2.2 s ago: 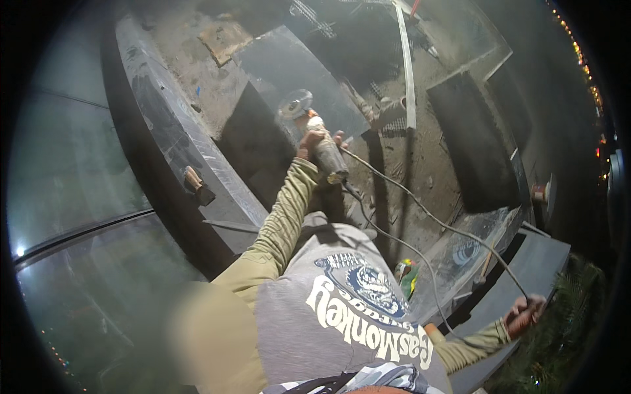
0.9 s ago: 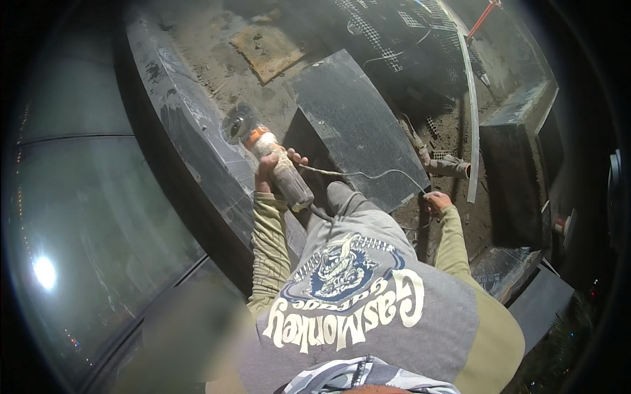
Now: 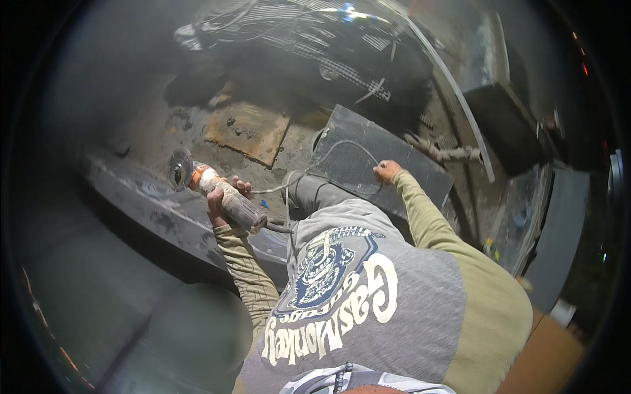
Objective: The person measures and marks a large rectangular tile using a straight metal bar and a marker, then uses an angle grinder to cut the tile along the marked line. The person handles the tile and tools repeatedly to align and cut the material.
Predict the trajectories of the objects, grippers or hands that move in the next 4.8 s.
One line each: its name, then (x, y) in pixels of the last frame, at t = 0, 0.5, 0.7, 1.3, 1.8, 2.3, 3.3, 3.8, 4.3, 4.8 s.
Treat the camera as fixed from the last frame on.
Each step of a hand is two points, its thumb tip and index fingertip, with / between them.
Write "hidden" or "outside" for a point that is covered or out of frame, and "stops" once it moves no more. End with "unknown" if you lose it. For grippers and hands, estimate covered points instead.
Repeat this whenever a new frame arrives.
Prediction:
angle grinder: (215, 189) (204, 144) (203, 116) (218, 113) (223, 105) hidden hidden hidden hidden hidden
large dark gray rectangular tile: (380, 163) (380, 163) (380, 163) (380, 163) (380, 163) (380, 163) (374, 178) (377, 197) (391, 210) (413, 218)
grinder power cord with blue and white plug: (320, 161) (294, 159) (288, 154) (257, 114) (273, 117) stops
left hand: (215, 191)/(223, 181) (205, 143)/(218, 137) (206, 119)/(219, 118) (224, 107)/(228, 111) (227, 99)/(230, 102) (244, 106)/(244, 105) (327, 118)/(322, 108) (330, 149)/(319, 141) (335, 187)/(326, 181) (382, 197)/(361, 183)
right hand: (372, 168)/(375, 172) (334, 184)/(332, 188) (324, 193)/(321, 196) (275, 165)/(275, 168) (283, 155)/(281, 157) (297, 220)/(295, 220) (333, 188)/(321, 196) (335, 225)/(328, 234) (369, 257)/(356, 268) (403, 266)/(390, 278)

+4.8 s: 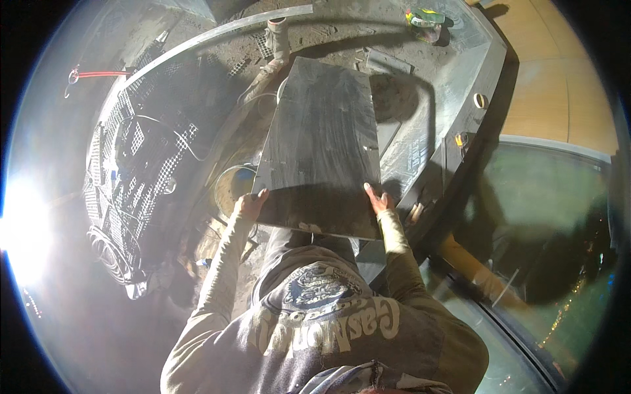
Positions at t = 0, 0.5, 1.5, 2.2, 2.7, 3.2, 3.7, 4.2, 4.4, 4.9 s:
large dark gray rectangular tile: (320, 146) (327, 112) (374, 36) (401, 46) (405, 57) (379, 53) (305, 110) (275, 151) (282, 152) (284, 155)
left hand: (267, 190)/(252, 200) (281, 136)/(265, 153) (358, 40)/(358, 57) (329, 55)/(326, 58) (330, 78)/(328, 81) (294, 66)/(297, 80) (213, 198)/(225, 216) (223, 226)/(230, 237) (228, 227)/(234, 235) (240, 236)/(240, 243)
right hand: (366, 185)/(380, 195) (378, 146)/(389, 148) (448, 32)/(436, 39) (492, 51)/(492, 57) (506, 61)/(507, 63) (489, 43)/(491, 46) (401, 27)/(407, 34) (356, 62)/(362, 64) (366, 75)/(373, 78) (361, 90)/(367, 94)

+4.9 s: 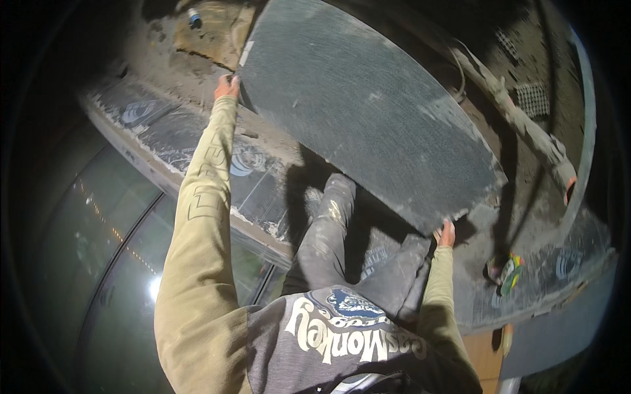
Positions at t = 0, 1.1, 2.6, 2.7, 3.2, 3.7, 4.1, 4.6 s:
large dark gray rectangular tile: (365, 113) (391, 134) (361, 94) stops
left hand: (228, 76)/(222, 77) (352, 148)/(337, 162) (310, 237)/(311, 227) (300, 234)/(301, 226) (260, 230)/(262, 223) (204, 185)/(208, 179) (157, 135)/(160, 133) (164, 73)/(166, 73)
right hand: (449, 219)/(445, 218) (499, 172)/(497, 180) (380, 261)/(385, 243) (367, 260)/(372, 242) (404, 225)/(404, 221) (329, 147)/(334, 142) (194, 115)/(202, 110) (202, 47)/(210, 42)

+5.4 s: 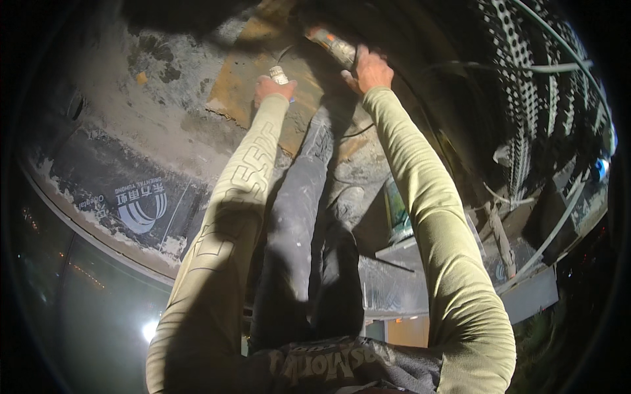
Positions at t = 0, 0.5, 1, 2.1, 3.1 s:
angle grinder: (338, 48) (420, 232) outside (563, 315) (562, 227)
grinder power cord with blue and white plug: (279, 77) (363, 253) outside (587, 245) (569, 185)
left hand: (292, 86)/(271, 85) (360, 269)/(364, 230) (390, 393)/outside (572, 273)/(575, 241) (569, 199)/(564, 171)
right hand: (345, 76)/(362, 58) (395, 283)/(396, 256) outside/(420, 392) (540, 354)/(548, 322) (565, 233)/(558, 211)

